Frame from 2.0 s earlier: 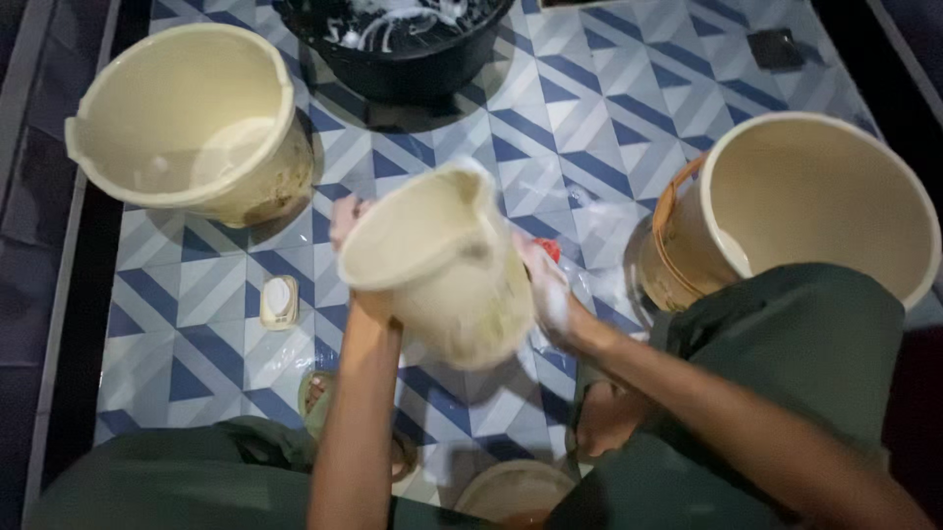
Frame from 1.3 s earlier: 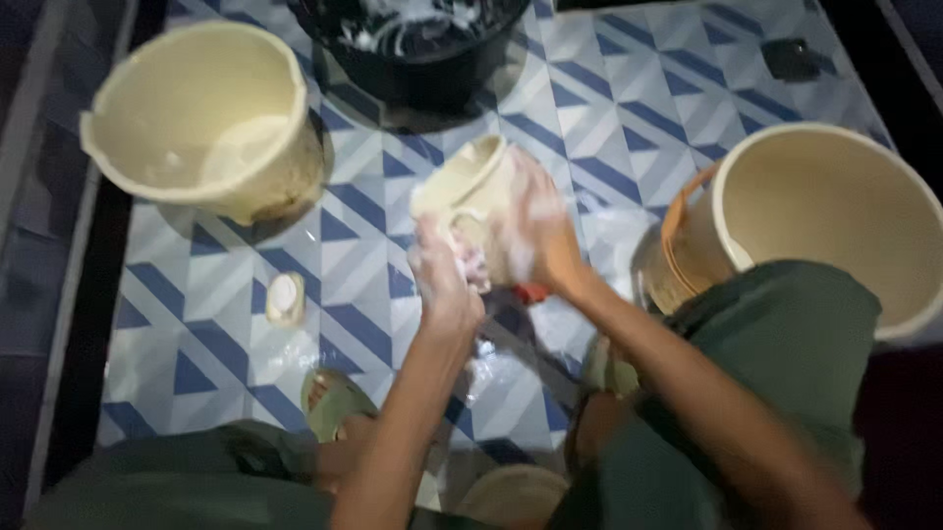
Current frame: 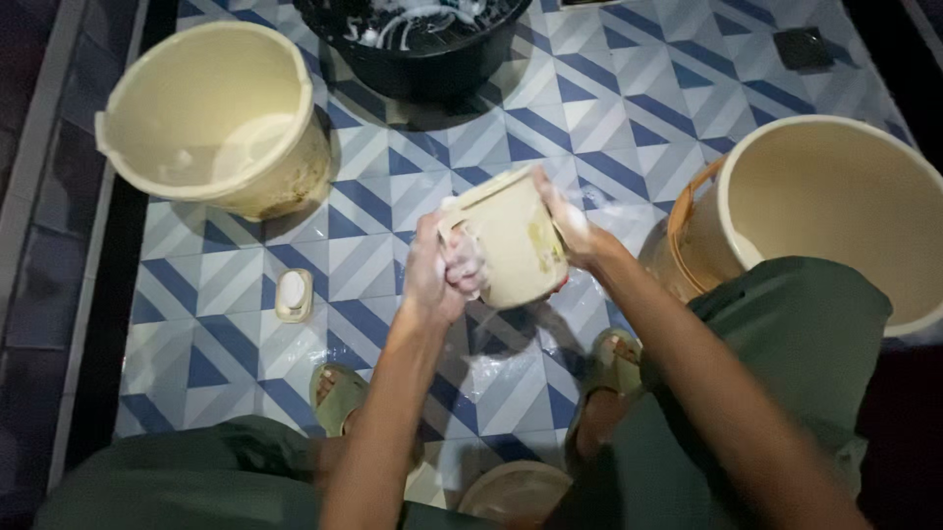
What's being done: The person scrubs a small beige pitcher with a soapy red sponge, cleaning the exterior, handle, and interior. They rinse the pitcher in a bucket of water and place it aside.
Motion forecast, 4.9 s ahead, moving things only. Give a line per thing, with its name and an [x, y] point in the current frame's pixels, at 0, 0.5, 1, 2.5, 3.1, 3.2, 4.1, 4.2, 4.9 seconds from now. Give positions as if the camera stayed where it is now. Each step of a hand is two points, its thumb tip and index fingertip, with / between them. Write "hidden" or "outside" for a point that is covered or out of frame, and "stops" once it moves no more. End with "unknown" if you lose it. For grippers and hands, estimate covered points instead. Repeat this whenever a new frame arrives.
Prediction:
small beige floral pitcher: [507, 240] [438, 231] [442, 222] [449, 208] [515, 205] [523, 190] [489, 151] [489, 157] [512, 160]
left hand: [436, 208]/[445, 245] [391, 216]/[438, 194] [485, 249]/[509, 184] [479, 242]/[486, 182] [472, 196]/[466, 176] [502, 193]/[468, 148] [479, 168]/[484, 147] [478, 169]/[473, 141] [473, 183]/[501, 160]
right hand: [537, 177]/[498, 194] [503, 198]/[471, 205] [447, 279]/[449, 200] [478, 248]/[488, 176] [575, 174]/[531, 169] [596, 157]/[543, 152] [533, 129]/[501, 150] [527, 137]/[500, 154] [588, 99]/[538, 123]

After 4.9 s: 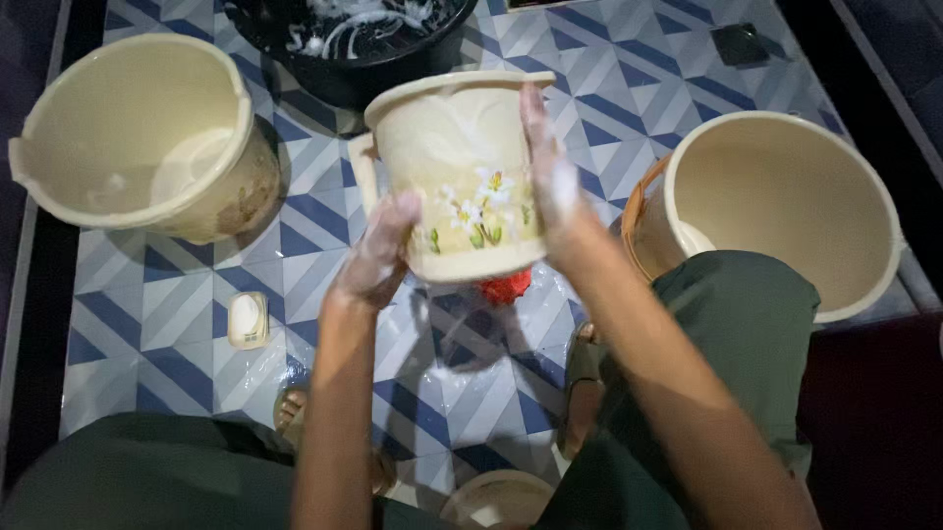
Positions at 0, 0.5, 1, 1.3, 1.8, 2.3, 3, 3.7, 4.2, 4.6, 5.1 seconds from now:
small beige floral pitcher: [460, 177] [433, 164] [452, 180] [439, 190] [424, 197] [433, 194] [289, 93] [201, 145] [192, 161] stops
red mesh sponge: [505, 286] [505, 286] [505, 286] [505, 286] [505, 286] [505, 286] [505, 286] [505, 286] [505, 286] [456, 285] [478, 295]
beige bucket with orange handle: [766, 218] [766, 218] [766, 218] [766, 218] [766, 218] [766, 218] [766, 218] [766, 218] [766, 218] [766, 218] [737, 253]
left hand: [415, 205]/[450, 176] [371, 193]/[379, 137] [446, 240]/[437, 205] [426, 235]/[381, 191] [438, 232]/[435, 223] [408, 234]/[407, 236] [343, 264]/[355, 264] [332, 292]/[342, 289] [395, 287]/[401, 287] [465, 282]/[442, 270] [494, 337]/[483, 299]
right hand: [531, 113]/[485, 137] [445, 223]/[503, 112] [468, 187]/[493, 123] [494, 191]/[492, 140] [465, 225]/[470, 170] [473, 204]/[445, 168] [295, 77]/[298, 85] [204, 125]/[206, 128] [481, 260]/[486, 251] [507, 231]/[516, 221] [617, 256]/[639, 244]

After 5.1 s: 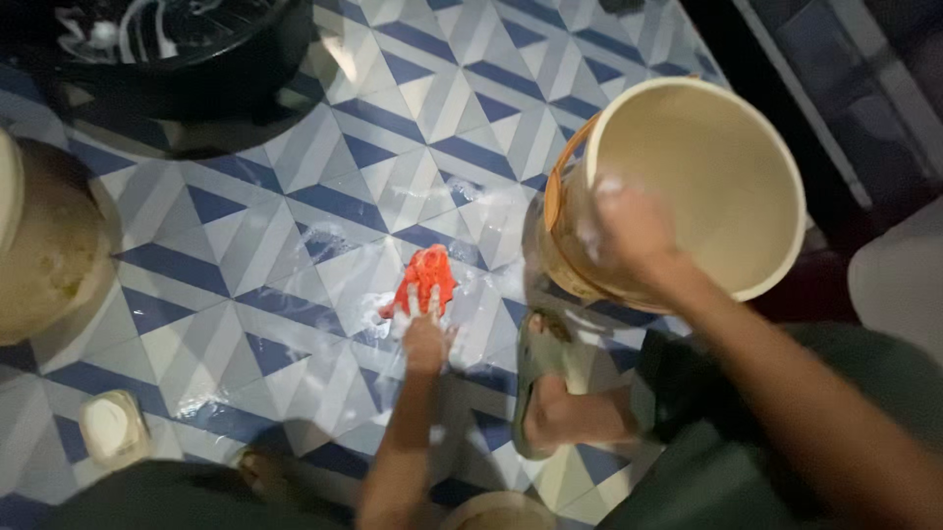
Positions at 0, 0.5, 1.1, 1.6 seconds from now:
red mesh sponge: [426, 283] [400, 286] [215, 210] [375, 280]
beige bucket with orange handle: [681, 194] [688, 193] [390, 226] [311, 337]
left hand: [456, 327]/[435, 289] [402, 308]/[387, 294] [267, 260]/[232, 243] [366, 332]/[347, 308]
right hand: [591, 230]/[614, 213] [558, 212]/[573, 205] [421, 360]/[386, 341] [371, 224]/[354, 222]

